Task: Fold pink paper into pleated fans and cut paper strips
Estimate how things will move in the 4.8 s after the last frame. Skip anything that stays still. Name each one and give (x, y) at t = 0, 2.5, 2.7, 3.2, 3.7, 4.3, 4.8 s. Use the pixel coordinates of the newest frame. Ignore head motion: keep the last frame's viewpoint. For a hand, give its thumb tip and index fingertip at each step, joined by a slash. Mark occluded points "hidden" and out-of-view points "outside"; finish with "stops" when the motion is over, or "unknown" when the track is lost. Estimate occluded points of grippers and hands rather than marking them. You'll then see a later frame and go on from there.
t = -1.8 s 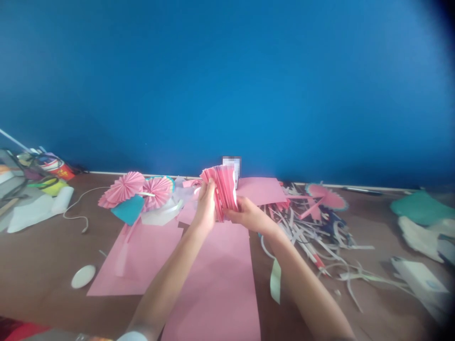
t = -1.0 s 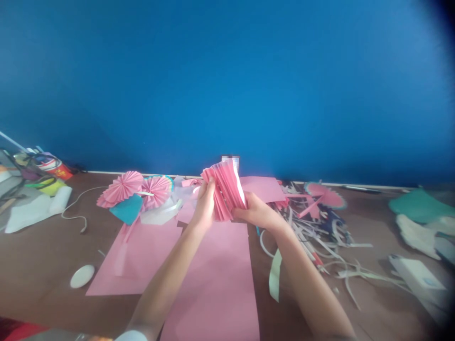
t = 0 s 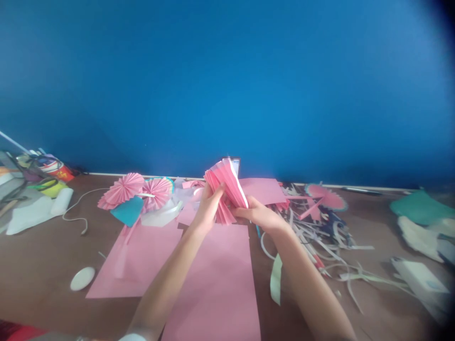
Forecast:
pleated pink paper: (220, 196) (221, 182) (220, 180) (222, 179) (225, 178) (231, 179) (232, 177)
pleated pink paper: (232, 185) (242, 177) (243, 176) (248, 176) (249, 176) (253, 179) (259, 177)
left hand: (225, 181)/(223, 184) (232, 191)/(227, 178) (235, 198)/(229, 184) (237, 198)/(231, 182) (237, 196)/(231, 182) (238, 193)/(238, 188) (237, 194)/(232, 178)
right hand: (234, 214)/(235, 214) (235, 200)/(236, 200) (235, 200)/(235, 199) (236, 203)/(242, 200) (236, 203)/(238, 197) (236, 199)/(236, 194) (243, 192)/(242, 189)

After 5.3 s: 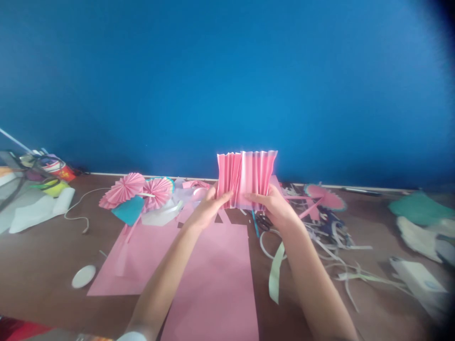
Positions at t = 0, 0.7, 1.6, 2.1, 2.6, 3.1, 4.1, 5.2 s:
pleated pink paper: (229, 178) (232, 180) (231, 182) (236, 179) (237, 177) (229, 179) (225, 178) (225, 192)
pleated pink paper: (257, 178) (256, 182) (256, 183) (258, 184) (258, 183) (253, 183) (247, 182) (245, 200)
left hand: (233, 192)/(231, 183) (236, 194)/(230, 183) (238, 195)/(239, 195) (238, 200)/(239, 194) (235, 193)/(234, 199) (235, 190)/(232, 199) (228, 189)/(231, 187) (227, 201)/(232, 203)
right hand: (243, 195)/(241, 184) (239, 194)/(241, 192) (239, 196)/(237, 191) (240, 195)/(238, 191) (241, 192)/(241, 190) (238, 195)/(241, 196) (239, 194)/(237, 193) (233, 214)/(234, 204)

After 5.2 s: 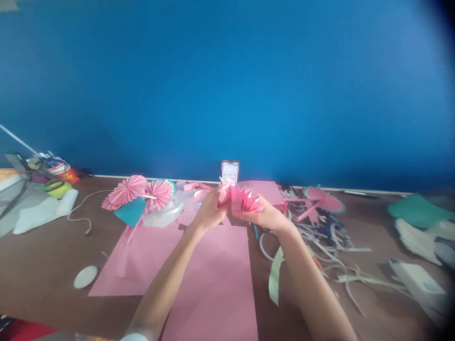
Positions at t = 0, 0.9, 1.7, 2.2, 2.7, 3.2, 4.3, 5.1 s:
pleated pink paper: (225, 193) (230, 196) (227, 192) (220, 186) (224, 204) (218, 200) (240, 198) (240, 199)
pleated pink paper: (245, 201) (252, 198) (251, 197) (270, 195) (261, 199) (265, 198) (259, 202) (247, 199)
left hand: (227, 202)/(232, 204) (238, 204)/(235, 198) (232, 200)/(227, 189) (224, 194)/(226, 194) (231, 205)/(243, 220) (228, 197)/(237, 212) (255, 206)/(253, 195) (247, 206)/(242, 221)
right hand: (233, 214)/(234, 205) (244, 205)/(242, 202) (241, 204)/(245, 202) (256, 186)/(260, 191) (245, 189)/(245, 194) (249, 188)/(251, 193) (252, 179)/(253, 192) (253, 186)/(253, 187)

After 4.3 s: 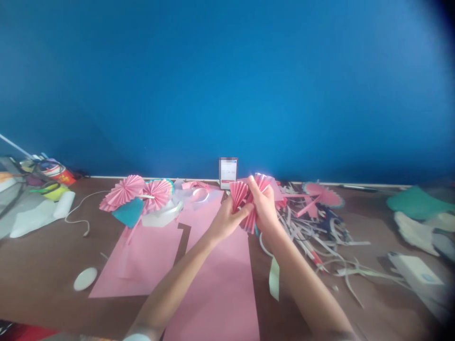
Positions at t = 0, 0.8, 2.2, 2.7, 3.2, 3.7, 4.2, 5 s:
pleated pink paper: (238, 195) (238, 196) (222, 188) (221, 209) (223, 204) (224, 205) (220, 191) (223, 222)
pleated pink paper: (257, 199) (245, 196) (248, 196) (236, 215) (234, 220) (230, 209) (245, 231) (231, 220)
left hand: (254, 203)/(252, 192) (245, 203)/(241, 218) (227, 184)/(234, 195) (229, 188)/(233, 185) (227, 184)/(236, 185) (228, 184)/(238, 183) (221, 182)/(229, 192) (230, 187)/(239, 186)
right hand: (249, 176)/(251, 189) (252, 183)/(251, 184) (255, 177)/(258, 180) (235, 189)/(235, 186) (236, 188)/(236, 189) (237, 186)/(237, 188) (240, 195)/(240, 195) (236, 190)/(236, 190)

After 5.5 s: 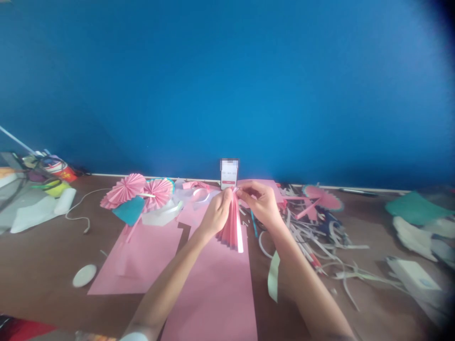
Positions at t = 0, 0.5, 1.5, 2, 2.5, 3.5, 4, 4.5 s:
pleated pink paper: (224, 224) (223, 225) (228, 196) (226, 185) (226, 184) (226, 183) stops
pleated pink paper: (235, 223) (234, 223) (240, 196) (241, 186) (244, 184) (244, 184) (242, 184) (245, 182)
left hand: (230, 189)/(236, 202) (235, 189)/(242, 202) (239, 206)/(240, 194) (232, 193)/(232, 181) (231, 190)/(230, 178) (230, 187)/(235, 182) (230, 190)/(226, 183) (236, 191)/(240, 186)
right hand: (236, 192)/(238, 191) (235, 192)/(236, 180) (250, 181)/(252, 170) (238, 190)/(237, 178) (236, 192)/(241, 182) (235, 192)/(239, 183) (234, 193)/(238, 185) (238, 189)/(240, 182)

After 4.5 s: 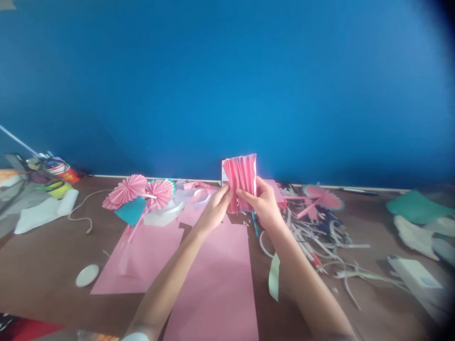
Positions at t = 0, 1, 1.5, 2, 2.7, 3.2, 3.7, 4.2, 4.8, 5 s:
pleated pink paper: (230, 182) (228, 182) (224, 182) (226, 183) (225, 187) (224, 187) (233, 194) (217, 193) (204, 196) (202, 198)
pleated pink paper: (245, 182) (239, 181) (238, 183) (238, 184) (234, 188) (231, 187) (238, 196) (221, 193) (207, 198) (205, 200)
left hand: (236, 191)/(240, 186) (236, 192)/(237, 184) (229, 191)/(231, 180) (236, 191)/(236, 176) (229, 189)/(237, 179) unknown
right hand: (238, 189)/(240, 182) (240, 185)/(235, 191) (237, 186)/(227, 186) (237, 185)/(231, 177) (234, 187)/(227, 178) (225, 193)/(214, 196) (235, 188)/(222, 207) (221, 204)/(213, 192) (216, 208)/(218, 219) (217, 210)/(222, 219)

